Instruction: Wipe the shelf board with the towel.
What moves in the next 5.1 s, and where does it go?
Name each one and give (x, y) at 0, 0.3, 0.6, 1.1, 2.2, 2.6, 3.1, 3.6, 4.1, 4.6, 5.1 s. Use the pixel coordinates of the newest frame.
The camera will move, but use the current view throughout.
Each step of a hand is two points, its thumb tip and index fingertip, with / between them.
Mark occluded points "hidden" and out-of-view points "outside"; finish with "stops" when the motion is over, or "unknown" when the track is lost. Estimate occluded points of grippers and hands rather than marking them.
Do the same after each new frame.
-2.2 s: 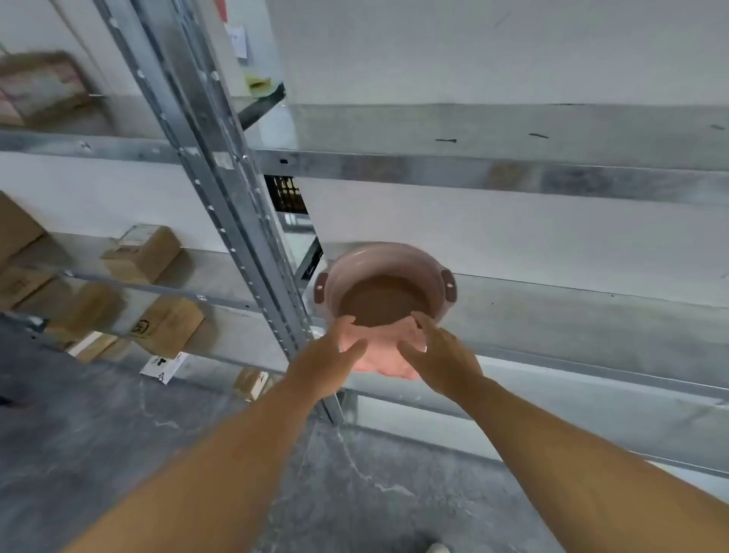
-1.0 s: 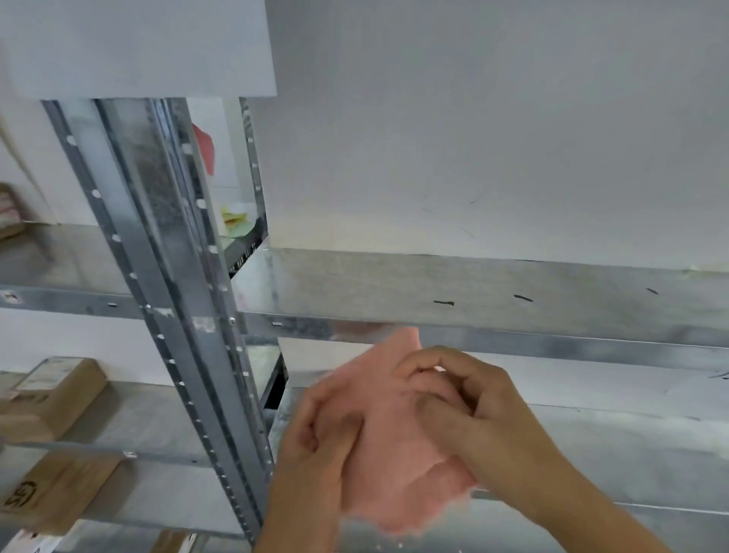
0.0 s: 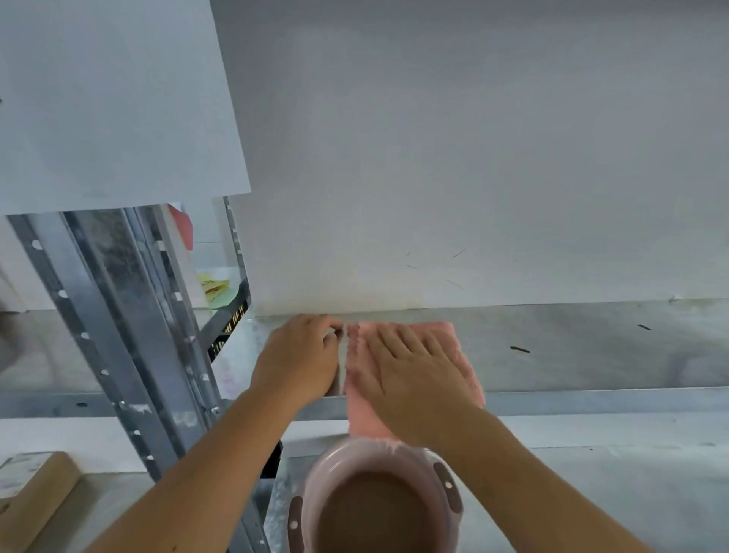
pink towel: (410, 374) (417, 352) (428, 370) (473, 355) (531, 364) (526, 361) (583, 368) (677, 368) (665, 334) outside outside
left hand: (329, 331)/(343, 328) (335, 333)/(340, 326) (334, 334)/(339, 326) (347, 343)/(350, 326) (457, 348)/(451, 330) (456, 348)/(452, 329) (486, 356)/(468, 333) (625, 352)/(591, 329) (641, 350)/(601, 322) (678, 348)/(640, 314) (726, 326)/(681, 307)
right hand: (361, 360)/(365, 326) (375, 344)/(380, 314) (384, 360)/(384, 325) (421, 338)/(422, 315) (491, 363)/(471, 334) (510, 350)/(467, 322) (545, 351)/(516, 322) (638, 346)/(597, 328) (666, 321)/(601, 302) outside/(664, 311) outside/(680, 306)

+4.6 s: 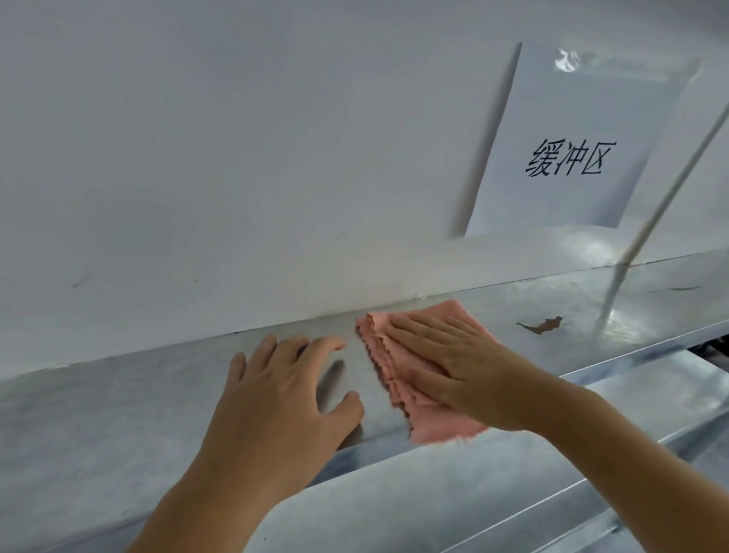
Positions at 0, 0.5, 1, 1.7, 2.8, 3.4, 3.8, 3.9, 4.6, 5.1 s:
pink towel: (435, 368) (469, 361) (472, 359) (472, 369) (518, 338) (558, 337) (568, 340) (552, 329) (573, 352) (540, 340)
left hand: (357, 392)/(345, 338) (409, 352)/(394, 320) (399, 352)/(385, 331) (421, 348)/(397, 331) (481, 334)/(447, 311) (519, 333)/(474, 311) (524, 344)/(476, 316) (518, 345)/(476, 315) (496, 339)/(474, 314) (516, 342)/(475, 317)
right hand: (414, 363)/(385, 324) (441, 354)/(405, 313) (433, 355)/(403, 317) (444, 363)/(404, 321) (562, 299)/(527, 283) (521, 317)/(503, 294) (545, 327)/(499, 293) (526, 320)/(493, 288) (535, 341)/(498, 307) (500, 326)/(485, 292)

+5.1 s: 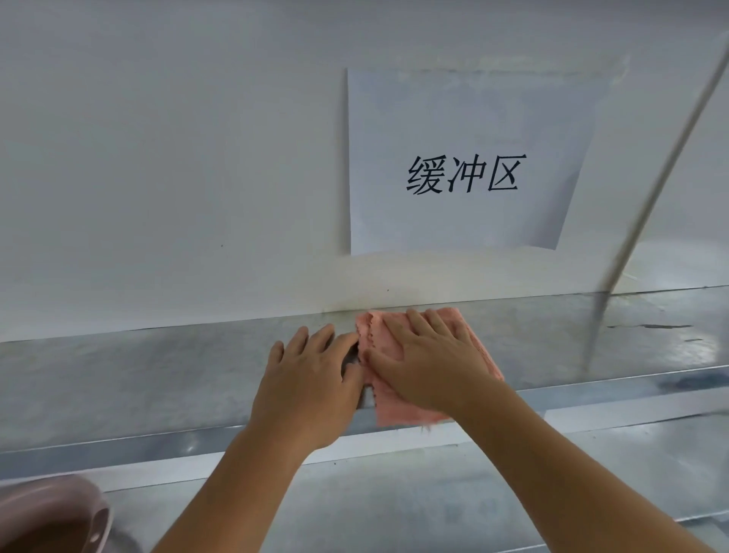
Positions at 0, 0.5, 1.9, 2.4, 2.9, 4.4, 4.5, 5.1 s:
pink towel: (426, 365) (428, 355) (572, 362) (589, 356) (606, 350) (605, 335) (617, 348) (658, 335)
left hand: (353, 360)/(359, 334) (352, 364)/(362, 331) (347, 354)/(362, 338) (303, 391)/(321, 352) (353, 365)/(355, 345) (545, 340)/(531, 315) (545, 340)/(531, 315) (596, 339)/(576, 312)
right hand: (367, 345)/(386, 310) (375, 340)/(391, 305) (529, 345)/(510, 321) unknown

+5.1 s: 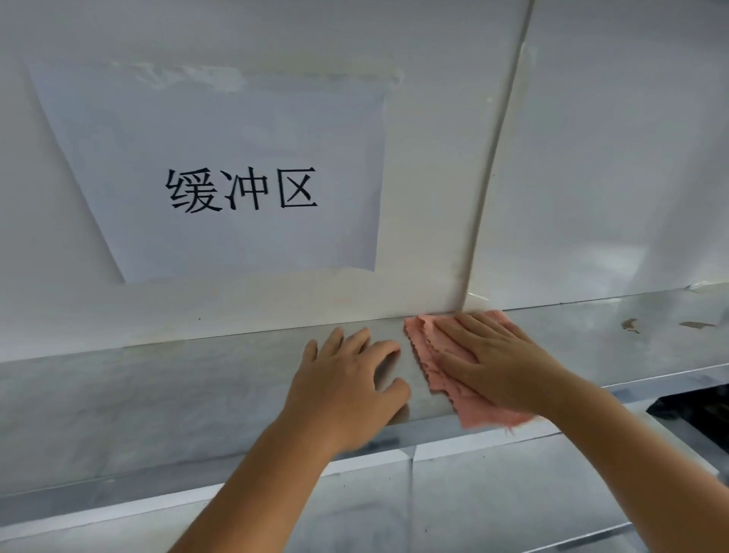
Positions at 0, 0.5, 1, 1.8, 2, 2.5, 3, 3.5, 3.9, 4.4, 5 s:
pink towel: (476, 365) (537, 376) (593, 361) (639, 345) (654, 360) (672, 346) (703, 340) outside outside outside outside
left hand: (401, 374)/(400, 340) (461, 367)/(453, 335) (526, 363)/(506, 334) (561, 362)/(532, 330) (559, 361)/(533, 333) (620, 352)/(590, 327) (676, 338)/(633, 313) (703, 334)/(656, 308) (703, 333)/(658, 306) (705, 331)/(661, 302) outside/(713, 325)
right hand: (440, 367)/(433, 337) (546, 421)/(503, 362) (575, 345)/(534, 321) (631, 330)/(581, 316) (624, 358)/(600, 335) (658, 329)/(605, 313) (716, 319)/(639, 298) outside/(679, 300) outside/(703, 298) outside/(710, 299) outside/(728, 285)

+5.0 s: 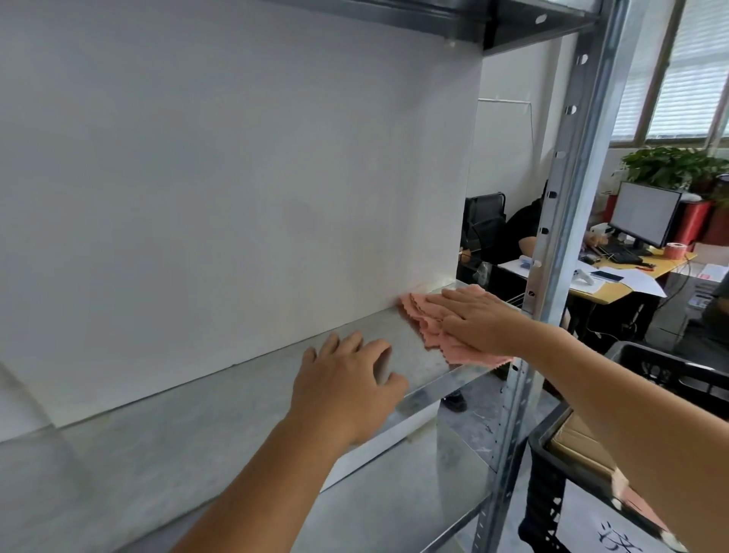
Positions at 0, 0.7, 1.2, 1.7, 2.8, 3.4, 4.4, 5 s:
pink towel: (458, 325) (466, 335) (469, 342) (466, 347) (456, 343) (367, 389) (338, 396) (265, 429)
left hand: (394, 372)/(388, 354) (415, 363)/(409, 333) (416, 364)/(408, 333) (422, 361)/(410, 328) (353, 393)/(350, 355) (275, 429)/(280, 376) (186, 482)/(198, 413) (91, 531)/(133, 444)
right hand: (434, 308)/(428, 296) (428, 326)/(437, 309) (436, 319)/(443, 302) (433, 327)/(445, 307) (411, 335)/(430, 316) (322, 372)/(341, 339) (285, 379)/(323, 345) (196, 411)/(234, 378)

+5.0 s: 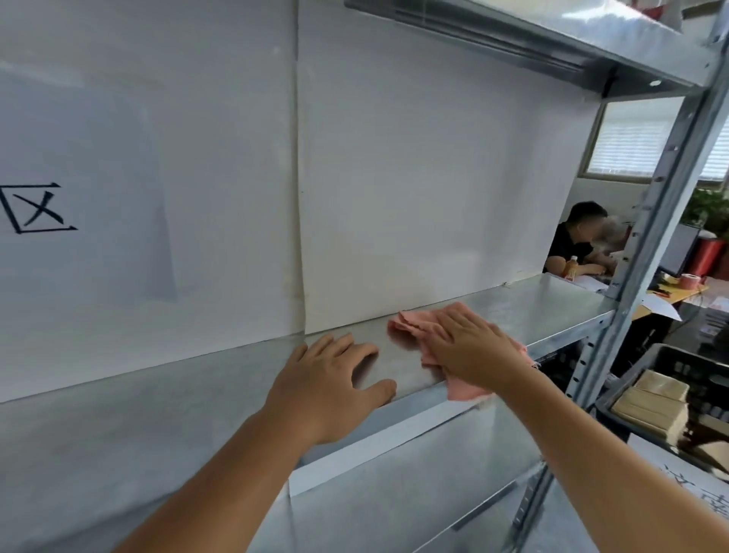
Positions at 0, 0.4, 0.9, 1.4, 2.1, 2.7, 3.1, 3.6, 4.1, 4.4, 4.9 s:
pink towel: (458, 347) (414, 362) (346, 377) (318, 394) (110, 464) (6, 498) outside outside outside outside outside
left hand: (393, 381)/(377, 344) (335, 403)/(331, 359) (270, 428)/(277, 372) (195, 457)/(221, 390) outside outside outside unknown
right hand: (423, 326)/(414, 317) (370, 357)/(390, 334) (301, 367)/(328, 341) (259, 383)/(297, 352) (9, 451)/(138, 394) outside/(41, 414) outside outside outside outside outside

